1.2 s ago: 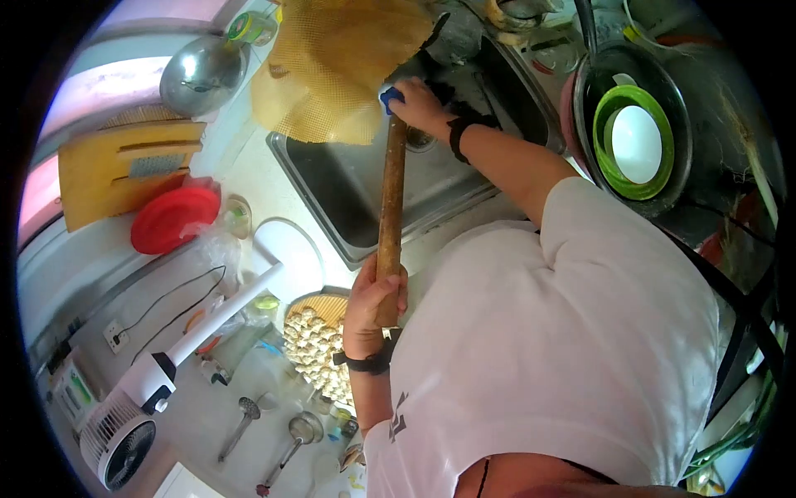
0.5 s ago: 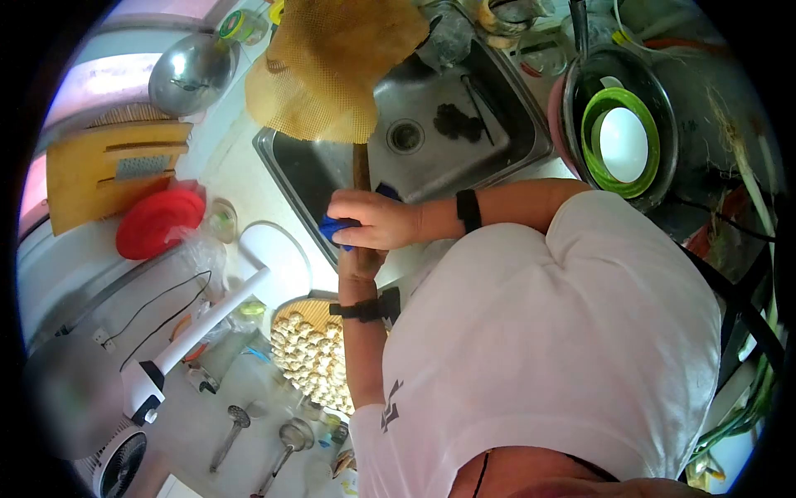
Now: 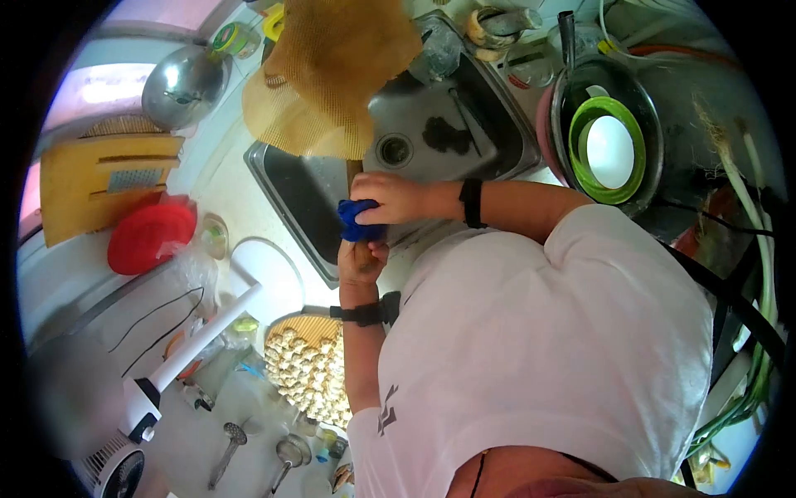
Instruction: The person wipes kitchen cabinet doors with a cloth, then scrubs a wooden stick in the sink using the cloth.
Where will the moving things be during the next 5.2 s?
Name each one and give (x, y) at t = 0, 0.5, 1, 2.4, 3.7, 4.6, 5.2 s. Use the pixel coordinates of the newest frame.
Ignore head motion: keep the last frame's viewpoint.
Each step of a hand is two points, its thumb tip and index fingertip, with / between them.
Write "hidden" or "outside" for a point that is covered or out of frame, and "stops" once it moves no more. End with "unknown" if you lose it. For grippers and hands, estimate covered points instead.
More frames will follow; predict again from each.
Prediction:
wooden rolling pin: (357, 189) (366, 187) (370, 191) (352, 204) (342, 207) (344, 179) (336, 174)
blue cloth: (359, 219) (379, 211) (363, 212) (366, 126) (332, 205) (324, 229) (381, 110)
left hand: (348, 222)/(365, 214) (363, 217)/(375, 210) (377, 230)/(378, 219) (346, 246)/(353, 234) (306, 245)/(338, 232) (304, 229)/(324, 224) (326, 212)/(326, 216)
right hand: (362, 220)/(356, 207) (371, 200)/(370, 220) (366, 220)/(353, 203) (366, 127)/(366, 118) (340, 211)/(329, 205) (339, 232)/(320, 230) (381, 108)/(378, 99)

